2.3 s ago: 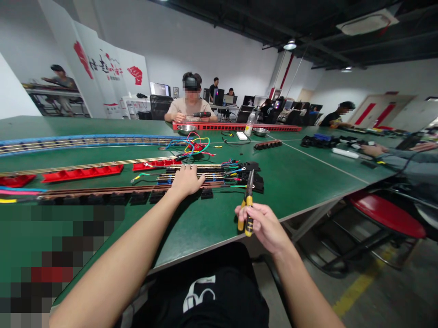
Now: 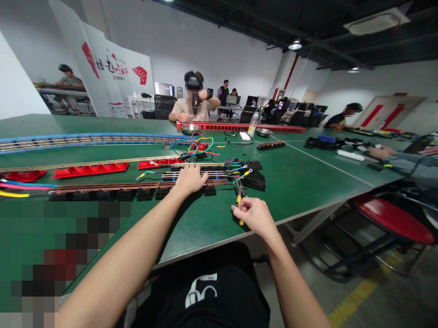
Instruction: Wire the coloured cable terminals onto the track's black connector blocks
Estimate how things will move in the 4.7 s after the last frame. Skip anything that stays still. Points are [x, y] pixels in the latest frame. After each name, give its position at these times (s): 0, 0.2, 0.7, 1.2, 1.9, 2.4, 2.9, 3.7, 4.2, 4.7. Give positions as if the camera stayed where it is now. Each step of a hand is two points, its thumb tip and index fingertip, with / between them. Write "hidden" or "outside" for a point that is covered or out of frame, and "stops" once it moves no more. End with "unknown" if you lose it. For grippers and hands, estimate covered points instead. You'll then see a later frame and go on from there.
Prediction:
yellow-handled pliers: [240, 198] [244, 199] [248, 205] [244, 202] [249, 203] [248, 193] [249, 192] [238, 194] [234, 194] [232, 193]
black connector block: [256, 181] [256, 181] [256, 181] [256, 181] [256, 181] [256, 181] [256, 181] [256, 181] [261, 173] [258, 168]
right hand: [233, 207]/[243, 215] [239, 206]/[246, 215] [244, 193]/[240, 202] [246, 195]/[242, 193] [249, 194]/[243, 198] [251, 185]/[243, 190] [253, 182]/[244, 188] [234, 192]/[240, 202] [226, 200]/[238, 209] [224, 206]/[229, 212]

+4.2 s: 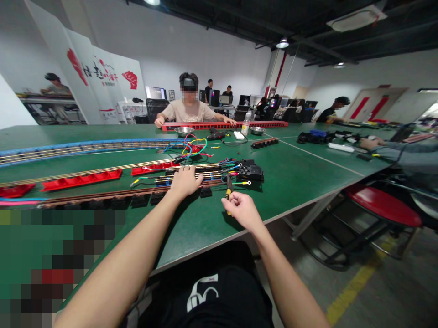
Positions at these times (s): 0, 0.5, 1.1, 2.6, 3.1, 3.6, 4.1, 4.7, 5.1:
yellow-handled pliers: [229, 193] [228, 193] [228, 193] [241, 193] [249, 189] [232, 189] [233, 190] [229, 188] [229, 188]
right hand: [221, 200]/[234, 208] [220, 206]/[226, 212] [222, 208]/[226, 209] [244, 186]/[242, 190] [251, 183]/[243, 192] [226, 191]/[231, 198] [228, 186]/[226, 191] [225, 197]/[229, 201] [225, 200]/[227, 202]

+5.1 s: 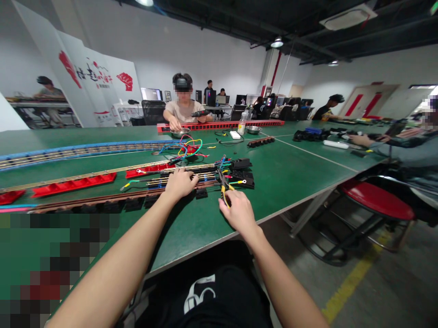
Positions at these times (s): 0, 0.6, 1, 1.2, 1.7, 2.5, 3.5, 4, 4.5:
yellow-handled pliers: [224, 189] [230, 188] [230, 190] [230, 190] [234, 190] [237, 185] [238, 178] [234, 170] [234, 177]
right hand: [220, 200]/[223, 202] [228, 192]/[231, 182] [232, 187]/[225, 184] [232, 186]/[228, 184] [239, 181]/[234, 180] [240, 180]/[235, 179] [239, 175]/[237, 173] [234, 165]/[233, 164] [237, 164]/[233, 164]

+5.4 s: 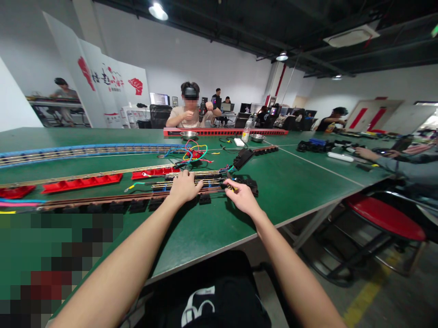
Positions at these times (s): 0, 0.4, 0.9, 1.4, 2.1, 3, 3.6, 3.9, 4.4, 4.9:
yellow-handled pliers: [231, 187] [230, 190] [229, 191] [234, 186] [240, 181] [245, 177] [242, 180] [240, 178] [238, 177] [234, 180]
black connector block: [243, 159] [239, 154] [239, 155] [242, 160] [247, 173] stops

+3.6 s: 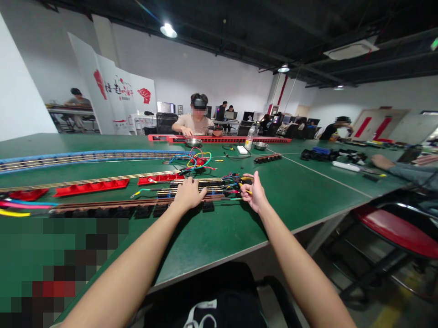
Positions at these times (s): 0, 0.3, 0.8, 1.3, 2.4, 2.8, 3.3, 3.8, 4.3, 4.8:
yellow-handled pliers: [246, 188] [244, 186] [242, 185] [239, 188] [234, 193] stops
right hand: [255, 170]/[244, 177] [246, 169]/[239, 175] [238, 181]/[233, 182] [234, 187]/[231, 186] [230, 192]/[228, 188] [230, 195]/[227, 191] [229, 196]/[227, 192] [228, 197]/[226, 192] [227, 197]/[226, 191] [227, 194]/[228, 188]

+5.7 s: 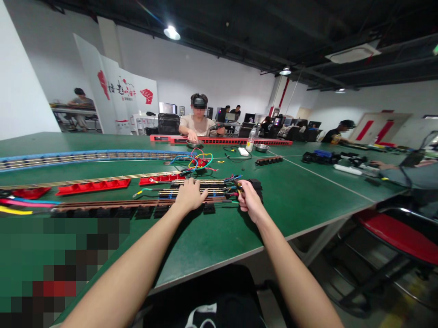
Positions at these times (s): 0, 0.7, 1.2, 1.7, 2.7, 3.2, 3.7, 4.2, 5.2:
yellow-handled pliers: [241, 190] [244, 191] [242, 198] [260, 208] [262, 213] [259, 213] [260, 213] [259, 216] [255, 214]
right hand: [241, 181]/[237, 183] [238, 186]/[240, 185] [237, 197]/[235, 190] [268, 204]/[256, 199] [276, 202]/[257, 204] [268, 206]/[254, 206] [262, 212]/[253, 208] [265, 209]/[252, 208] [257, 225]/[250, 216]

